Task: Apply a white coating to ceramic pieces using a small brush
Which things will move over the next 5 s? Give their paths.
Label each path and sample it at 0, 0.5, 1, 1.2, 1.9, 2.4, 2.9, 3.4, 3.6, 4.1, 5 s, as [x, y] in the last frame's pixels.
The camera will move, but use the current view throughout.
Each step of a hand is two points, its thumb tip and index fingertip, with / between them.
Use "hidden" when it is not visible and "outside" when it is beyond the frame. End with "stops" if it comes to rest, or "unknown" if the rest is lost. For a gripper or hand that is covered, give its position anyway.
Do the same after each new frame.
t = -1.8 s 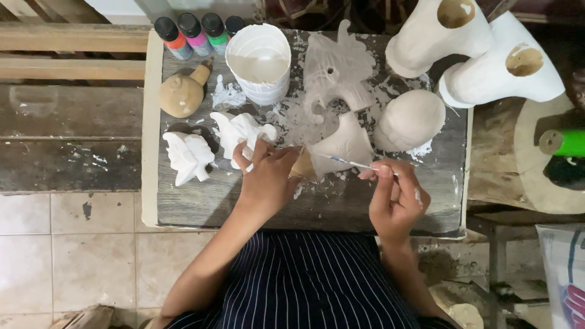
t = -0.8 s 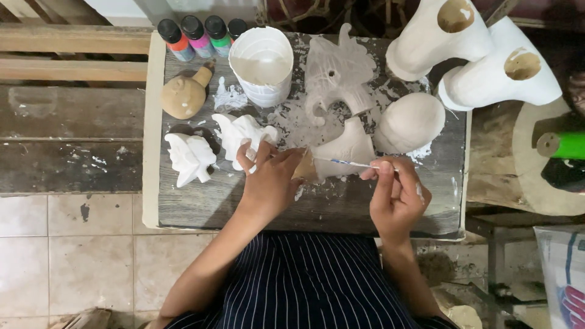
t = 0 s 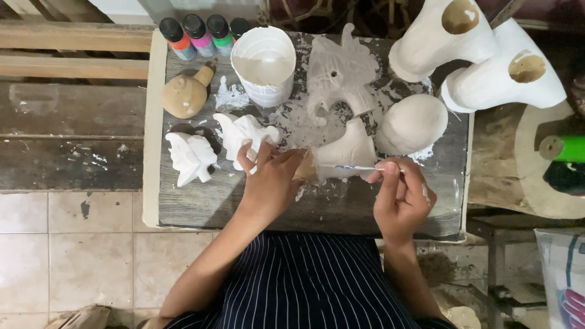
small thin paintbrush: [358, 168] [359, 169] [360, 79] [273, 48] [370, 56] [372, 167] [367, 181] [362, 167] [357, 176] [357, 184] [359, 190]
right hand: [395, 163]/[379, 168] [396, 163]/[380, 168] [411, 76]/[394, 76] [278, 37]/[276, 39] [441, 25]/[422, 38] [417, 163]/[399, 170] [402, 181]/[385, 187] [398, 169]/[382, 173] [385, 178]/[372, 183] [387, 193]/[374, 194] [392, 198]/[378, 198]

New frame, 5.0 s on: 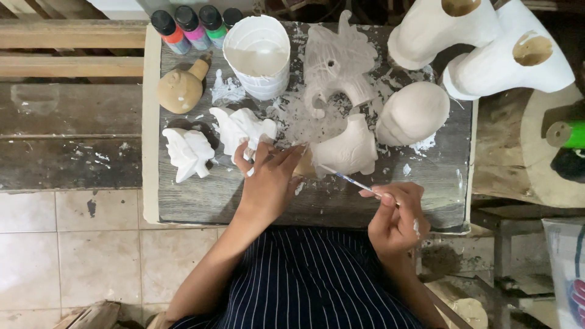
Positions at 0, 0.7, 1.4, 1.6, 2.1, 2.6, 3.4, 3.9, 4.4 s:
small thin paintbrush: [356, 184] [359, 190] [362, 180] [362, 172] [356, 175] [351, 174] [354, 163] [352, 167] [354, 181]
right hand: [390, 191]/[376, 192] [384, 198]/[372, 198] [394, 182]/[378, 186] [398, 173]/[380, 178] [386, 175]/[372, 182] [380, 174]/[367, 179] [379, 163]/[366, 167] [379, 167]/[366, 171] [385, 185]/[370, 191]

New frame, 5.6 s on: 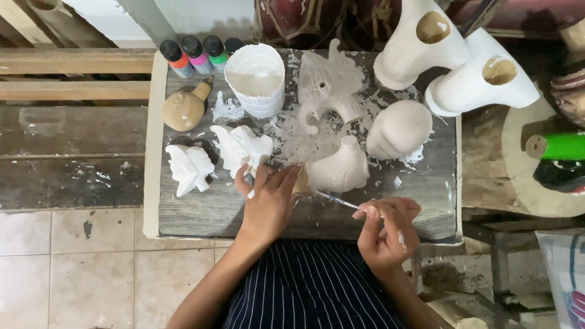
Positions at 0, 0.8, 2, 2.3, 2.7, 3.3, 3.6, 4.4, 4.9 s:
small thin paintbrush: [347, 204] [388, 211] [347, 194] [344, 188] [348, 182] [359, 167] [335, 81] [294, 53] [373, 168]
left hand: [293, 198]/[297, 167] [295, 201]/[298, 174] [294, 172]/[299, 163] [293, 171]/[302, 161] [293, 173]/[302, 165] [297, 182]/[302, 175] [301, 187]/[300, 178] [299, 192]/[299, 177] [298, 181]/[296, 181]
right hand: [376, 205]/[361, 213] [455, 220]/[445, 217] [379, 200]/[366, 203] [373, 194]/[361, 196] [377, 183]/[363, 185] [400, 175]/[384, 173] [375, 76]/[360, 78] [326, 25]/[316, 38] [422, 162]/[405, 165]

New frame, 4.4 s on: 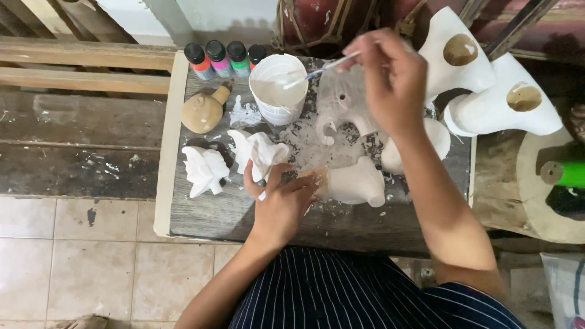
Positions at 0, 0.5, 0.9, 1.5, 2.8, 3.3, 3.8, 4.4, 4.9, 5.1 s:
small thin paintbrush: [327, 67] [392, 183] [374, 180] [374, 178] [368, 206] [367, 209] [368, 209] [370, 203] [381, 204] [372, 206]
right hand: [363, 43]/[349, 53] [443, 182]/[425, 183] [414, 180]/[397, 184] [413, 180]/[398, 181] [403, 214]/[390, 215] [400, 222]/[386, 221] [398, 214]/[385, 216] [403, 202]/[388, 206] [422, 207]/[403, 210] [406, 207]/[390, 211]

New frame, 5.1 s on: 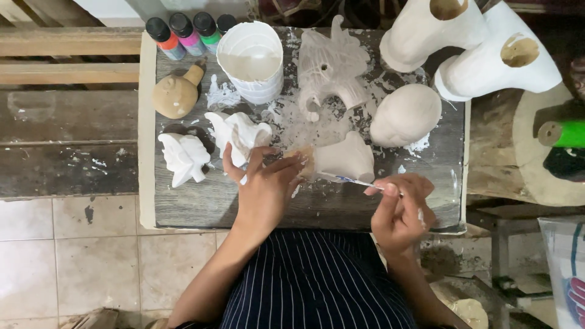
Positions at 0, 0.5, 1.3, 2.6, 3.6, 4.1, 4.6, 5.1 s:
small thin paintbrush: [356, 182] [362, 181] [359, 175] [354, 150] [364, 162] [361, 177] [353, 183] [352, 181]
half-coated ceramic torso with tan base: [337, 159] [338, 161] [339, 160] [336, 161] [336, 160] [335, 155] [333, 154] [330, 147]
left hand: [298, 173]/[298, 171] [302, 176]/[301, 175] [301, 175]/[301, 174] [309, 179]/[305, 174] [303, 180]/[302, 170] [299, 176]/[301, 155] [292, 172]/[294, 153] [292, 175]/[290, 149]
right hand: [392, 180]/[376, 186] [401, 178]/[384, 186] [390, 169]/[374, 177] [386, 138]/[373, 149] [400, 153]/[383, 164] [398, 177]/[380, 180] [380, 193]/[369, 191] [379, 192]/[367, 192]

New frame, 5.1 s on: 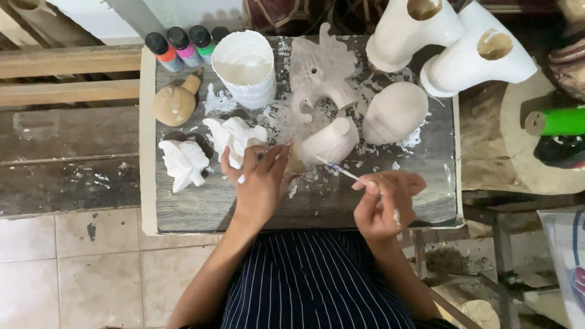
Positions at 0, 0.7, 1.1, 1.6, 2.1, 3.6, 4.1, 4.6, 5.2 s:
small thin paintbrush: [344, 171] [336, 174] [343, 164] [337, 159] [341, 167] [345, 171] [344, 172] [346, 174] [355, 168]
half-coated ceramic torso with tan base: [324, 145] [322, 138] [323, 140] [322, 139] [319, 136] stops
left hand: [289, 174]/[287, 148] [306, 183]/[291, 156] [312, 185]/[292, 154] [309, 183]/[290, 153] [308, 182]/[288, 152] [304, 176]/[288, 152] [300, 175]/[286, 152] stops
right hand: [370, 179]/[359, 181] [360, 182]/[351, 184] [368, 167]/[357, 168] [365, 157]/[351, 161] [373, 171]/[361, 175] [372, 174]/[361, 177] [367, 176]/[357, 177] [368, 176]/[358, 178] [386, 174]/[373, 176]

